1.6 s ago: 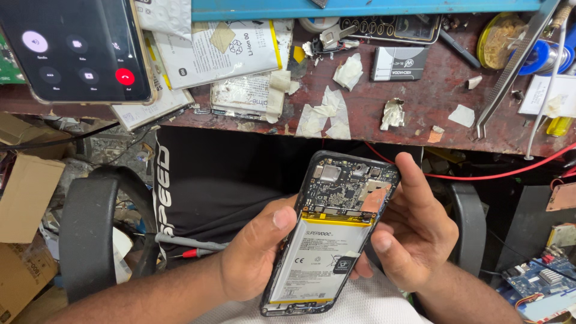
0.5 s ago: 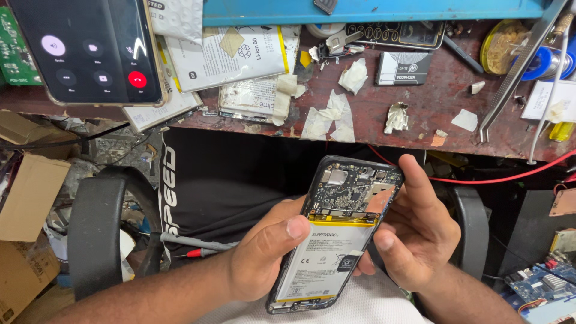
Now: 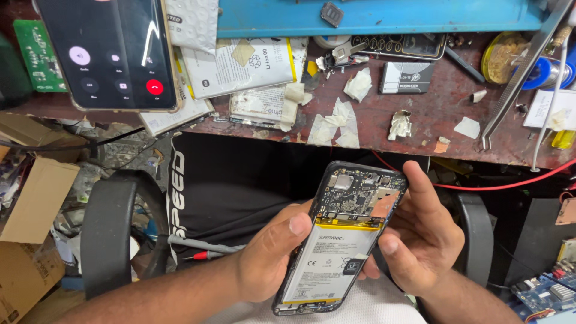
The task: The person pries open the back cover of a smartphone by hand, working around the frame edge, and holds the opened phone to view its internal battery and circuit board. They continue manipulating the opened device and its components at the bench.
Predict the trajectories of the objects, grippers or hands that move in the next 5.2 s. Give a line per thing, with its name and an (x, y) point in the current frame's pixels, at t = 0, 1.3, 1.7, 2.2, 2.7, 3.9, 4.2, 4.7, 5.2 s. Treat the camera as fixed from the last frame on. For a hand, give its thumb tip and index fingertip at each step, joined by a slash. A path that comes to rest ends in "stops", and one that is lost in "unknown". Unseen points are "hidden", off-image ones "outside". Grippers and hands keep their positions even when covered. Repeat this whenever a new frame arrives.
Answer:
left hand: (297, 213)/(372, 207) (297, 210)/(372, 206) (295, 211)/(373, 210) (298, 211)/(375, 214) (294, 213)/(370, 215) (272, 203)/(363, 206) (274, 196)/(365, 208) (277, 205)/(368, 213) (284, 216)/(367, 214)

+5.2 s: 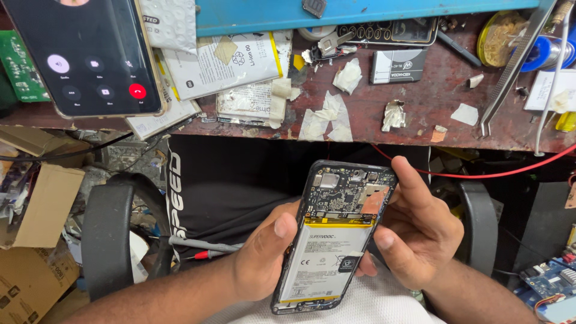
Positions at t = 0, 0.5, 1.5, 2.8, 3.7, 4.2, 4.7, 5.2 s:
black smartphone with exposed battery and circuit board: (334, 238) (334, 238) (333, 238) (333, 229) stops
left hand: (279, 214)/(366, 207) (283, 213)/(366, 208) (284, 212)/(367, 209) (285, 205)/(365, 203) (285, 201)/(364, 199) (280, 202)/(359, 200) (280, 202)/(362, 199) (281, 197)/(361, 196)
right hand: (385, 230)/(404, 159) (385, 230)/(404, 159) (383, 228)/(402, 158) (381, 219)/(402, 152) (378, 215)/(400, 149) (374, 215)/(396, 150) (374, 218)/(395, 152) (377, 213)/(398, 148)

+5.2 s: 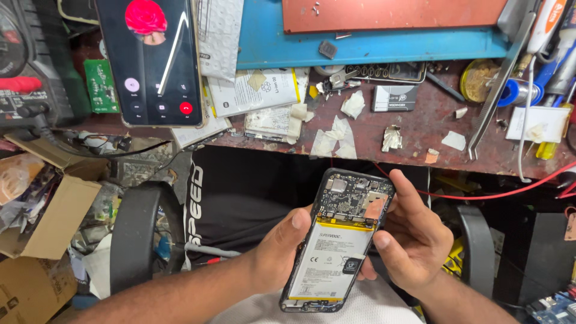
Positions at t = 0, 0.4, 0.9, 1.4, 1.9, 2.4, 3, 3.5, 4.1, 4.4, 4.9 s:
black smartphone with exposed battery and circuit board: (337, 241) (331, 242) (330, 248) (331, 252) (335, 252) (339, 250) (339, 247) (341, 248) (336, 244) (333, 234) (347, 220)
left hand: (293, 209)/(366, 214) (285, 193)/(365, 217) (274, 192)/(363, 229) (277, 198)/(362, 238) (286, 205)/(365, 245) (291, 223)/(367, 241) (289, 215)/(368, 231) (301, 245)/(373, 227) (303, 242)/(371, 220) (285, 211)/(364, 200) (338, 218)/(326, 151)
right hand: (381, 232)/(399, 172) (379, 231)/(395, 172) (392, 277)/(405, 187) (392, 280)/(407, 191) (394, 264)/(411, 191) (391, 259)/(411, 186) (384, 250)/(404, 179) (382, 233)/(392, 184) (368, 224)/(381, 173) (380, 223)/(387, 159) (386, 248)/(333, 192)

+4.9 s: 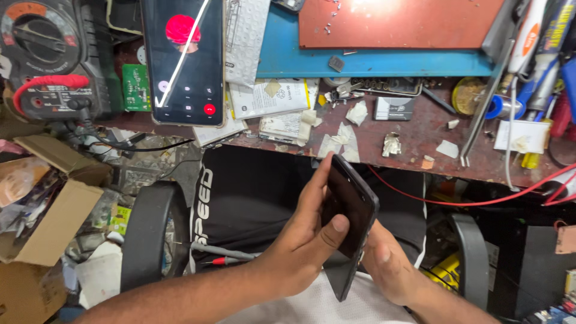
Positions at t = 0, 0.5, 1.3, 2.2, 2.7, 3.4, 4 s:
black smartphone with exposed battery and circuit board: (349, 225) (348, 214) (333, 206) (342, 209) (342, 229) (346, 237) (348, 246)
left hand: (342, 220)/(330, 159) (346, 212)/(333, 162) (338, 204)/(321, 159) (345, 244)/(339, 162) (342, 278)/(351, 195) (351, 286)/(360, 203) (347, 280)/(353, 189)
right hand: (387, 251)/(335, 199) (379, 233)/(332, 214) (365, 215)/(326, 190) (358, 250)/(342, 184) (346, 270)/(348, 202) (346, 277)/(352, 210) (344, 285)/(355, 217)

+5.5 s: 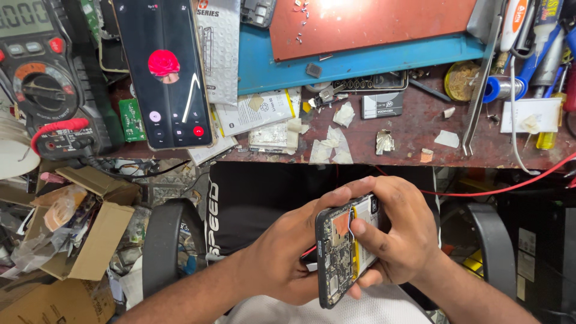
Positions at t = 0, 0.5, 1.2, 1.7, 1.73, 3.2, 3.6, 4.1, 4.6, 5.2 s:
black smartphone with exposed battery and circuit board: (348, 248) (348, 249) (347, 247) (346, 245) (346, 244) (336, 204) (335, 218) (348, 219) (352, 222) (352, 222)
left hand: (354, 283)/(345, 198) (353, 282)/(345, 202) (353, 277)/(345, 197) (353, 278)/(350, 198) (353, 278)/(348, 192) (333, 213)/(324, 212) (332, 220)/(324, 211) (338, 213)/(327, 204) (339, 209)/(326, 197) (338, 209)/(326, 199)
right hand: (352, 290)/(352, 220) (354, 291)/(352, 221) (353, 285)/(351, 220) (354, 283)/(351, 215) (357, 282)/(352, 210) (343, 230)/(338, 182) (350, 220)/(329, 218) (360, 206)/(342, 227) (353, 198)/(337, 229) (354, 198)/(338, 229)

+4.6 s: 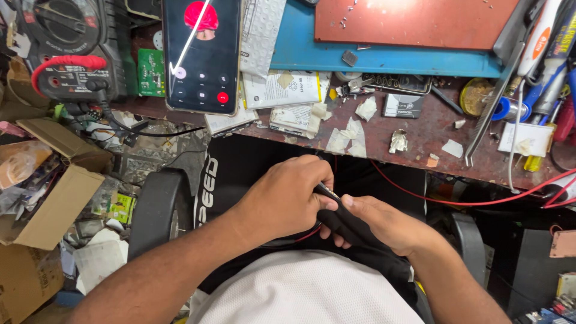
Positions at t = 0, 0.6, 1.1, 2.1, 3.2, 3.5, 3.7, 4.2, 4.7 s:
right hand: (345, 193)/(324, 222) (346, 194)/(324, 222) (345, 196)/(324, 223) (359, 187)/(323, 219) (347, 197)/(320, 223) (346, 198)/(320, 222) stops

